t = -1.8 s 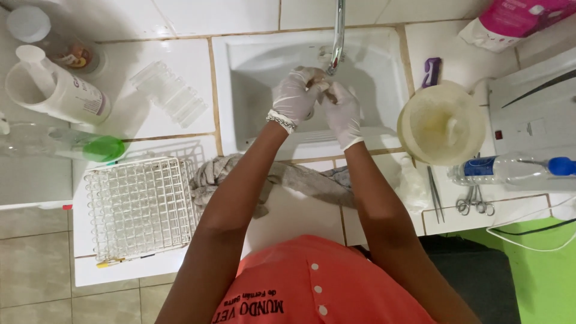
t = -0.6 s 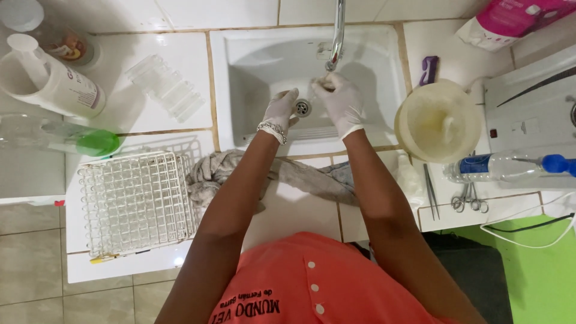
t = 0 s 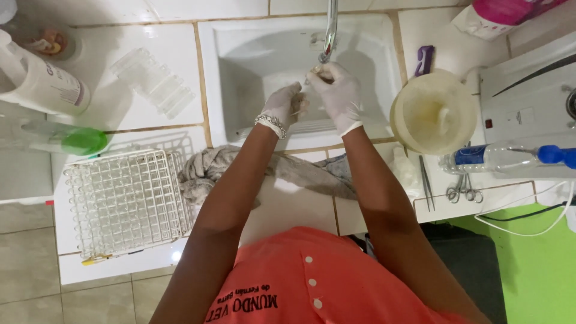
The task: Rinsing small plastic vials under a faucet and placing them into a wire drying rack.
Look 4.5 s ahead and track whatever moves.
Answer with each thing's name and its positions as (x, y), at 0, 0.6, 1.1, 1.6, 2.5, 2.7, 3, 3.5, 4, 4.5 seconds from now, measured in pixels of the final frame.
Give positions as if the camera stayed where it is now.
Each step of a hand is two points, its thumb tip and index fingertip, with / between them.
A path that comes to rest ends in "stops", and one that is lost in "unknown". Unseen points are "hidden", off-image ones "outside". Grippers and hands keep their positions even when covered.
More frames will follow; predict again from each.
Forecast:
small clear plastic vial: (311, 79) (296, 83) (298, 82) (298, 95) (165, 129) (99, 160) (116, 158) hidden hidden hidden
left hand: (300, 86)/(301, 90) (290, 67)/(299, 61) (296, 68)/(306, 60) (293, 105)/(297, 82) (171, 130)/(172, 117) (111, 156)/(107, 148) (121, 159)/(119, 152) (91, 154)/(105, 154) (125, 156)/(120, 157) (167, 128)/(167, 126)
right hand: (306, 78)/(313, 74) (303, 90)/(304, 82) (296, 98)/(299, 92) (297, 102)/(299, 94) (266, 120)/(262, 116) (261, 121)/(257, 119) (262, 122)/(256, 119) (258, 119)/(253, 117) (250, 114)/(243, 114) (199, 101)/(194, 95)

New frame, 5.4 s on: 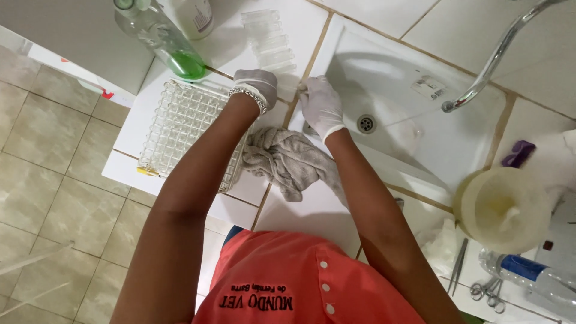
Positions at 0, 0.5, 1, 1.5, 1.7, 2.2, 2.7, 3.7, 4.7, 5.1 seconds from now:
small clear plastic vial: (290, 86) (391, 125) (406, 117) (414, 121) (413, 120) (419, 120) (422, 115) (406, 116) (418, 116) (411, 113)
left hand: (268, 94)/(264, 95) (371, 128)/(377, 125) (392, 131)/(391, 127) (386, 137)/(386, 132) (389, 136)/(388, 131) (422, 111)/(418, 109) (426, 115)/(432, 110) (395, 123)/(399, 113) (375, 118)/(381, 113) (382, 129)/(390, 113)
right hand: (302, 96)/(301, 91) (394, 127)/(396, 124) (416, 117)/(423, 115) (415, 118)/(421, 115) (413, 117)/(418, 116) (436, 119)/(435, 122) (431, 126)/(409, 117) (415, 110)/(427, 105) (421, 109)/(431, 105) (438, 111)/(451, 103)

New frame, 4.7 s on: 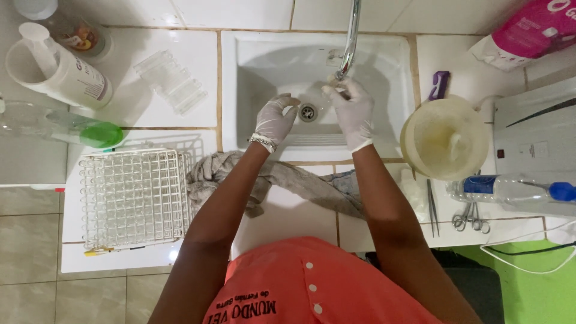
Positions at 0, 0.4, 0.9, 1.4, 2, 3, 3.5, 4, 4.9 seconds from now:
small clear plastic vial: (324, 93) (320, 91) (309, 98) (305, 106) (327, 96) (333, 93) (301, 104) (293, 109) hidden
left hand: (295, 109)/(298, 102) (304, 116)/(305, 99) (298, 119)/(299, 103) (290, 124)/(294, 117) (287, 126)/(290, 121) (296, 123)/(295, 111) (307, 111)/(303, 94) (301, 111)/(297, 102) (291, 129)/(285, 112)
right hand: (323, 86)/(330, 78) (338, 81)/(349, 69) (325, 95)/(321, 95) (309, 92)/(316, 91) (324, 91)/(333, 84) (339, 86)/(341, 86) (306, 99)/(304, 101) (303, 101)/(296, 103) (315, 103)/(316, 102)

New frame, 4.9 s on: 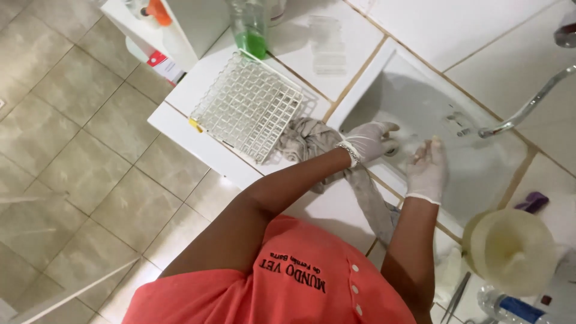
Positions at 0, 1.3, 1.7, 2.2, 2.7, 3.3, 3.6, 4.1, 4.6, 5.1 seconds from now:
small clear plastic vial: hidden (401, 135) (318, 122) (246, 134) hidden hidden hidden hidden hidden hidden
small clear plastic vial: (330, 71) (330, 71) (330, 71) (330, 71) (330, 71) (330, 71) (330, 71) (330, 71) (331, 63) (384, 99)
left hand: (396, 145)/(400, 129) (391, 145)/(399, 137) (301, 139)/(321, 117) (248, 137)/(250, 127) (246, 144)/(246, 137) (249, 142)/(239, 141) (271, 120)/(266, 115) (306, 67)/(301, 68) (305, 65)/(307, 60) (384, 105)/(375, 104)
right hand: (433, 138)/(433, 139) (397, 137)/(402, 125) (388, 134)/(390, 128) (377, 135)/(384, 129) (373, 137)/(380, 130) (376, 138)/(378, 130) (371, 129)/(369, 118) (346, 74)/(346, 65) (344, 64)/(342, 59) (399, 94)/(405, 90)

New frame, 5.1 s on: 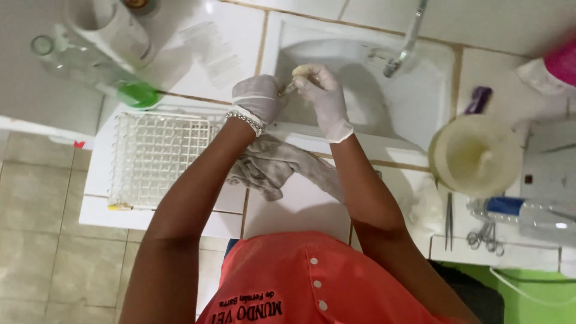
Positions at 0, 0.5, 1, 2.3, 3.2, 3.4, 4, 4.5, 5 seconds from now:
small clear plastic vial: (288, 88) (368, 92) (367, 94) (370, 84) (369, 86) (369, 86) (367, 82) (354, 91) (355, 89)
left hand: (290, 95)/(284, 96) (336, 122)/(337, 123) (333, 128)/(337, 125) (364, 74)/(367, 78) (379, 82)/(381, 73) (376, 87)/(381, 83) (375, 82)/(379, 68) (350, 96)/(355, 90) (353, 94)/(353, 98)
right hand: (296, 79)/(300, 72) (370, 85)/(374, 79) (371, 88)/(376, 80) (377, 89)/(383, 83) (368, 94)/(363, 96) (369, 95)/(360, 89) (365, 91)/(364, 93) (365, 88)/(370, 79) (369, 83)/(371, 76)

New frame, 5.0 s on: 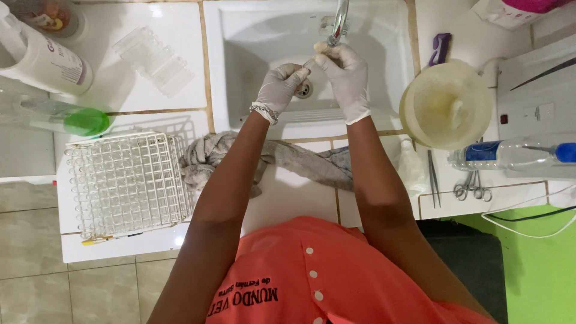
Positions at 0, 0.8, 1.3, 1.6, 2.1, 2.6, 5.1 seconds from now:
small clear plastic vial: (309, 65) (290, 55) (290, 38) (291, 41) (298, 58) (318, 70) hidden
left hand: (307, 71)/(308, 75) (288, 47)/(296, 38) (286, 36)/(295, 30) (288, 37)/(298, 31) (286, 53)/(289, 43) (312, 75)/(316, 68) unknown
right hand: (316, 57)/(317, 48) (297, 86)/(304, 63) (291, 98)/(294, 77) (291, 98)/(293, 79) (314, 68)/(313, 56) (324, 62)/(323, 54) (322, 104)/(315, 101)

